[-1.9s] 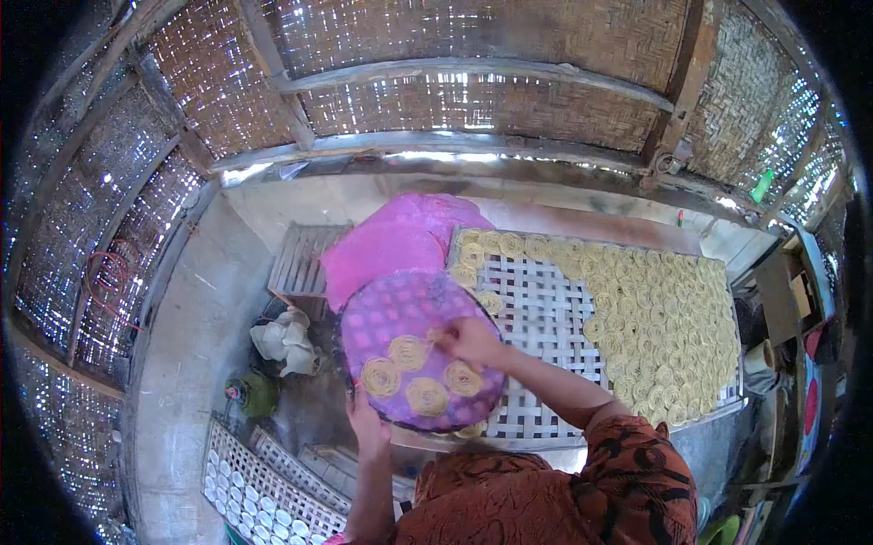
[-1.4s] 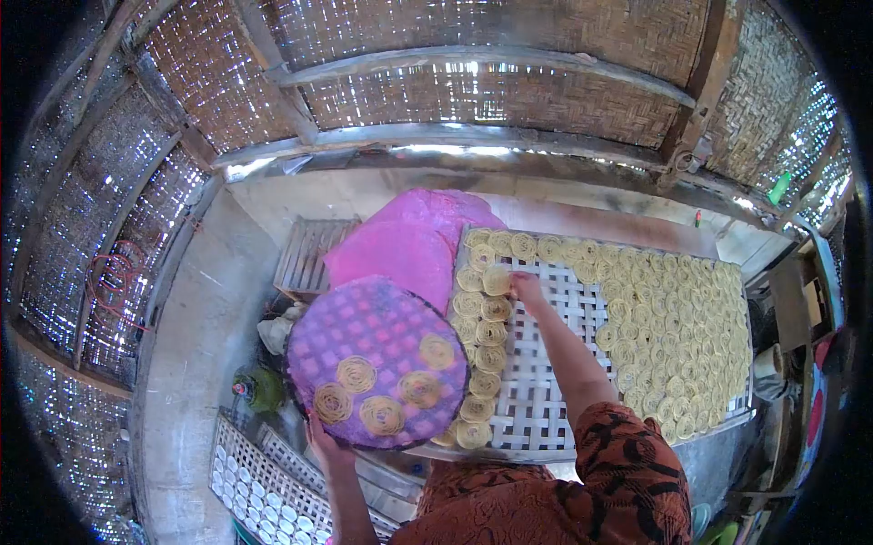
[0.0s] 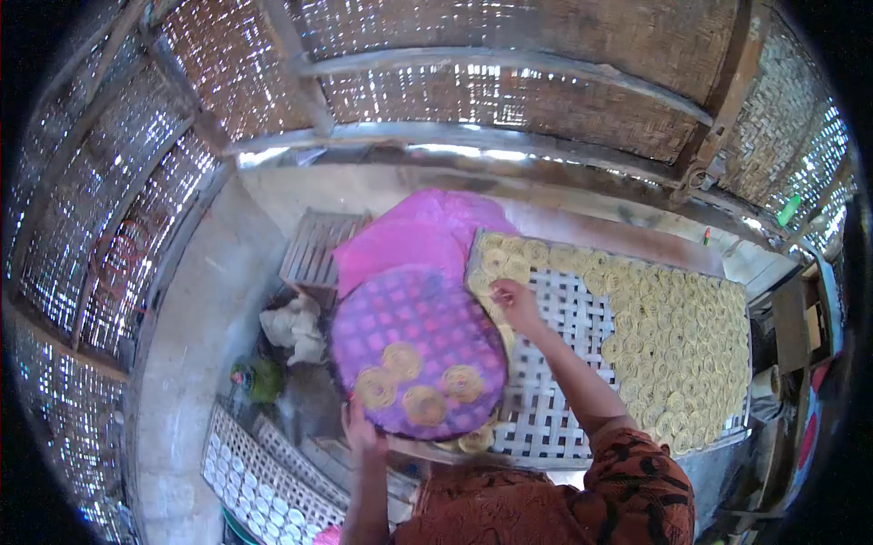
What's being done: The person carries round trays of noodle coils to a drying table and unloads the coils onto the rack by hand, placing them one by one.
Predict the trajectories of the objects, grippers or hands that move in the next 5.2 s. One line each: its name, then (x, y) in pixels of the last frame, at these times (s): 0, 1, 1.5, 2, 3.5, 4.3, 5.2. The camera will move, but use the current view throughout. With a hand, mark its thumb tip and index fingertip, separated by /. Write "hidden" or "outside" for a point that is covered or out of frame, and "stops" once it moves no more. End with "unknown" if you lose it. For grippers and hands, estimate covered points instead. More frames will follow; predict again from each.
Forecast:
round woven tray with purple liner: (417, 354) (338, 446) (414, 449) (394, 451) (355, 422) (455, 423) (400, 263)
yellow noodle coil: (401, 361) (515, 437) (507, 443) (500, 448) stops
yellow noodle coil: (462, 384) (386, 453) (455, 463) (495, 425) (507, 421) stops
yellow noodle coil: (424, 406) (354, 485) (421, 484) (395, 489) (522, 395) hidden (516, 395)
yellow noodle coil: (375, 388) (306, 484) (370, 474) (344, 477) (326, 459) (441, 433) (529, 372)
left hand: (355, 397)/(361, 386) (290, 496)/(295, 481) (347, 487)/(346, 470) (329, 488)/(327, 470) (311, 477)/(304, 460) (386, 457)/(382, 440) (354, 309)/(358, 303)
right hand: (499, 300)/(497, 290) (515, 446)/(519, 427) (470, 485)/(468, 473) (518, 427)/(518, 425) (522, 395)/(529, 379) (462, 426)/(455, 423) (568, 378)/(571, 359)

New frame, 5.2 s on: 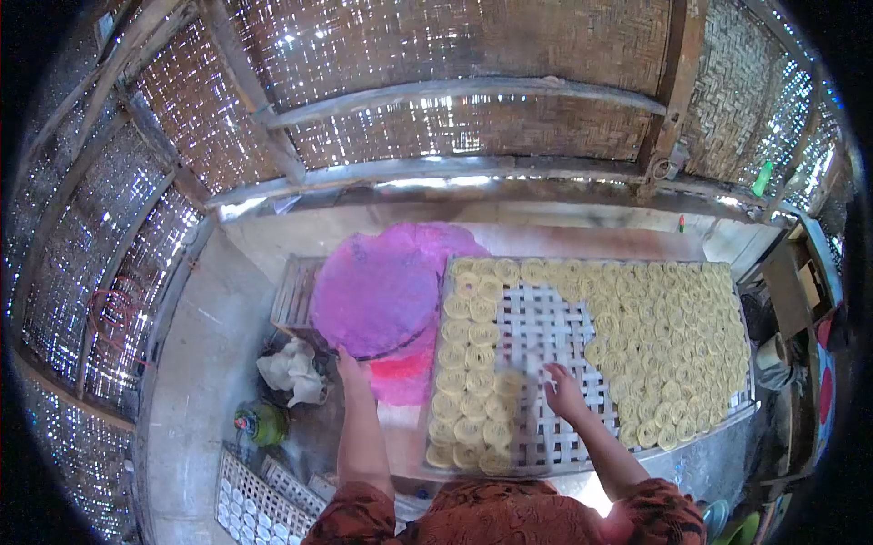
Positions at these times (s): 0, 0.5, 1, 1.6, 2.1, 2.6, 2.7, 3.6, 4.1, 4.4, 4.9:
round woven tray with purple liner: (375, 297) (415, 324) hidden hidden hidden hidden hidden hidden hidden hidden hidden
left hand: (339, 344)/(342, 339) (488, 285)/(480, 267) unknown
right hand: (548, 385)/(548, 366) (704, 460)/(704, 460) outside unknown

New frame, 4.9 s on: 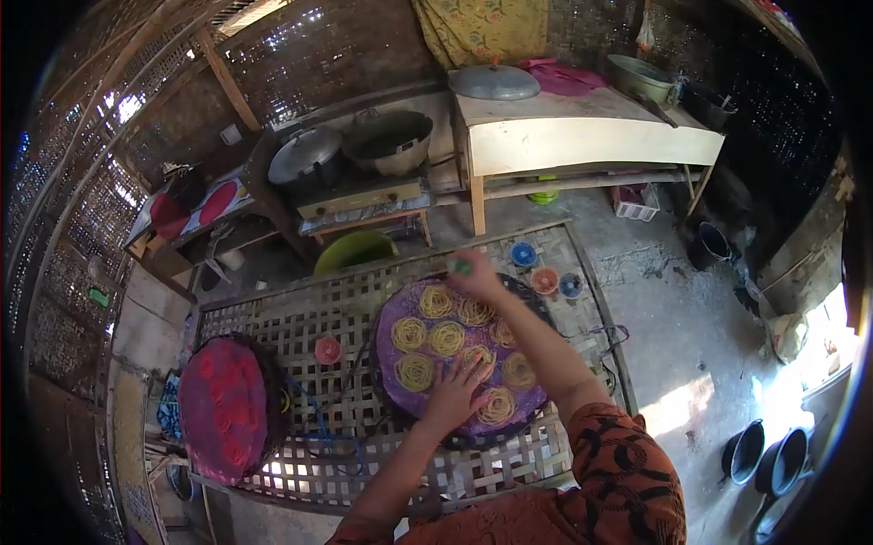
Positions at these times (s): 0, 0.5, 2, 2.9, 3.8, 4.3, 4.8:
small green cup: (552, 284) (552, 250) stops
small green cup: (461, 267) (553, 247) stops
left hand: (489, 395)/(490, 364) (391, 318)/(380, 297) (500, 195)/(495, 192) (431, 174)/(437, 177) (324, 271)/(322, 267) (383, 342)/(374, 338) (377, 340)/(371, 333)
right hand: (454, 275)/(457, 257) (537, 291)/(545, 276) (363, 441)/(370, 422) (339, 476)/(352, 464) (492, 441)/(503, 436) (547, 350)/(551, 344) (541, 338)/(546, 336)

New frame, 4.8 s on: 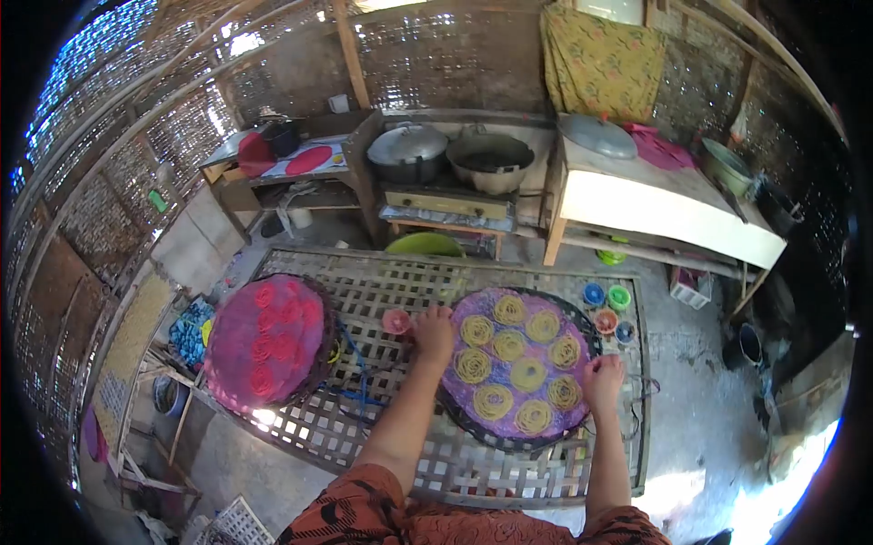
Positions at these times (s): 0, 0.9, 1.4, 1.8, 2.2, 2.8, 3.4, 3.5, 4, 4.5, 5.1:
round pink plastic sheet: (518, 364) (205, 419) (127, 421) (114, 395) (109, 389) (115, 385) (125, 390) stops
yellow noodle coil: (509, 311) (174, 418) (104, 426) (94, 399) (92, 394) (99, 388) (98, 405) (97, 408) (97, 422) hidden hidden
yellow noodle coil: (543, 326) (190, 408) (112, 407) (102, 385) (99, 382) (107, 378) (111, 383) (111, 381) (103, 403) stops
yellow noodle coil: (565, 352) (194, 411) (112, 398) (102, 374) (99, 370) (106, 368) hidden hidden hidden hidden (115, 371)
yellow noodle coil: (476, 331) (194, 432) (125, 443) (111, 416) (106, 406) (112, 400) (122, 405) stops
yellow noodle coil: (509, 345) (200, 426) (124, 427) (110, 401) (105, 394) (110, 387) stops
yellow noodle coil: (528, 373) (208, 430) (128, 419) (113, 390) (108, 384) (113, 376) (123, 381) stops
yellow noodle coil: (563, 392) (219, 423) (130, 400) (115, 373) (110, 368) (117, 367) (123, 366) stops
yellow noodle coil: (473, 365) (217, 444) (143, 450) (124, 418) (117, 407) (121, 398) (130, 402) stops
yellow noodle coil: (492, 402) (223, 449) (144, 440) (126, 404) (119, 395) (122, 384) stops
yellow noodle coil: (533, 417) (223, 443) (139, 420) (123, 384) (116, 377) (121, 368) stops
left hand: (450, 325)/(447, 317) (168, 403)/(168, 398) (129, 458)/(130, 457) (110, 430)/(110, 429) (103, 417)/(104, 417) (108, 401)/(107, 401) (110, 394)/(110, 393) (109, 396)/(109, 397) (98, 429)/(99, 430) (98, 405)/(100, 406) (112, 398)/(109, 395)
right hand: (594, 365)/(597, 365) (260, 423)/(272, 401) (112, 382)/(115, 383) (106, 360)/(107, 363) (101, 357)/(104, 360) (106, 371)/(106, 370) (107, 381)/(107, 382) (105, 378)/(106, 380) (98, 397)/(97, 395) (97, 394)/(96, 395) (107, 391)/(107, 391)

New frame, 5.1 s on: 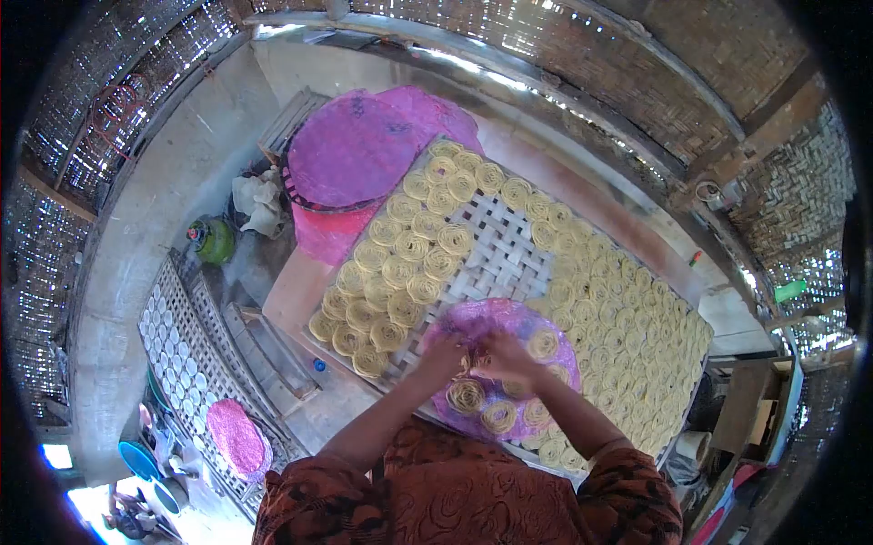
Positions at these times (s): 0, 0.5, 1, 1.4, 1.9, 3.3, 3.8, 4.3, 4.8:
yellow noodle coil: (461, 362) (457, 359) (462, 352) (457, 327) (502, 217) (485, 233) stops
yellow noodle coil: (488, 361) (488, 361) (500, 321) (466, 212) (466, 209) hidden hidden hidden hidden
yellow noodle coil: (465, 396) (465, 396) (465, 396) (465, 396) (465, 396) (458, 387) (489, 316) (508, 239) (510, 226)
left hand: (461, 370)/(471, 343) (449, 380)/(466, 367) (458, 360)/(457, 350) (452, 318)/(451, 310) (438, 296)/(444, 286) (457, 371)/(451, 366) (475, 312)/(474, 308) (455, 297)/(452, 284) (489, 381)/(489, 368)
right hand: (477, 365)/(480, 351) (494, 364)/(495, 358) (495, 312)/(496, 302) (485, 217)/(479, 210) (501, 210)/(502, 202) (501, 229)/(501, 222) (515, 298)/(502, 295) (515, 238)/(515, 225) (530, 213)/(533, 204)

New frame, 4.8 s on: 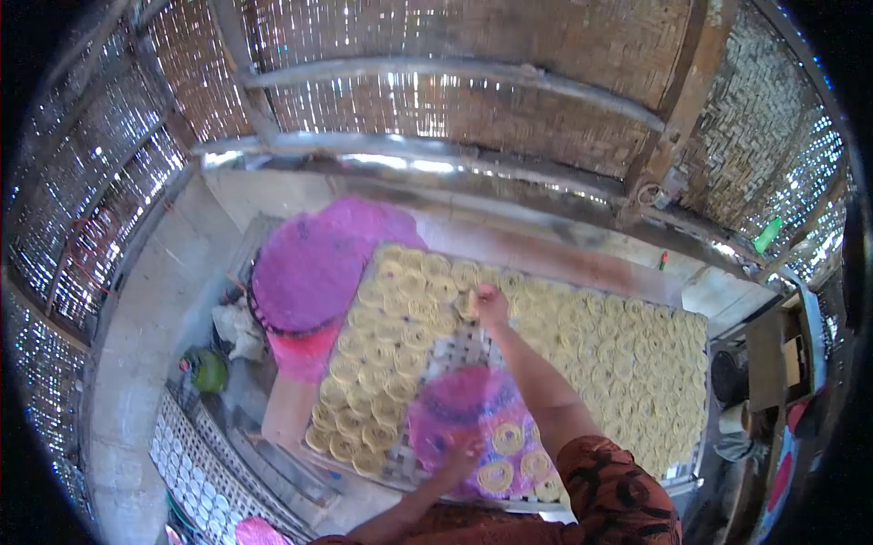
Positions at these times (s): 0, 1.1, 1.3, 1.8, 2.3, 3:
yellow noodle coil: (507, 439) (510, 432) (528, 382) (468, 326) stops
yellow noodle coil: (468, 305) (502, 308) (502, 308) (502, 308) hidden hidden
yellow noodle coil: (495, 476) (499, 476) (502, 478) (482, 434) (489, 326) (496, 323)
left hand: (483, 453)/(480, 441) (489, 474)/(488, 467) (495, 474)/(495, 468) (467, 433)/(466, 424) (469, 421)/(468, 408) (523, 463)/(524, 454)
right hand: (481, 289)/(482, 279) (513, 448)/(512, 434) (528, 374)/(528, 365) (478, 376)/(469, 366) (497, 337)/(489, 318) (563, 422)/(559, 421)

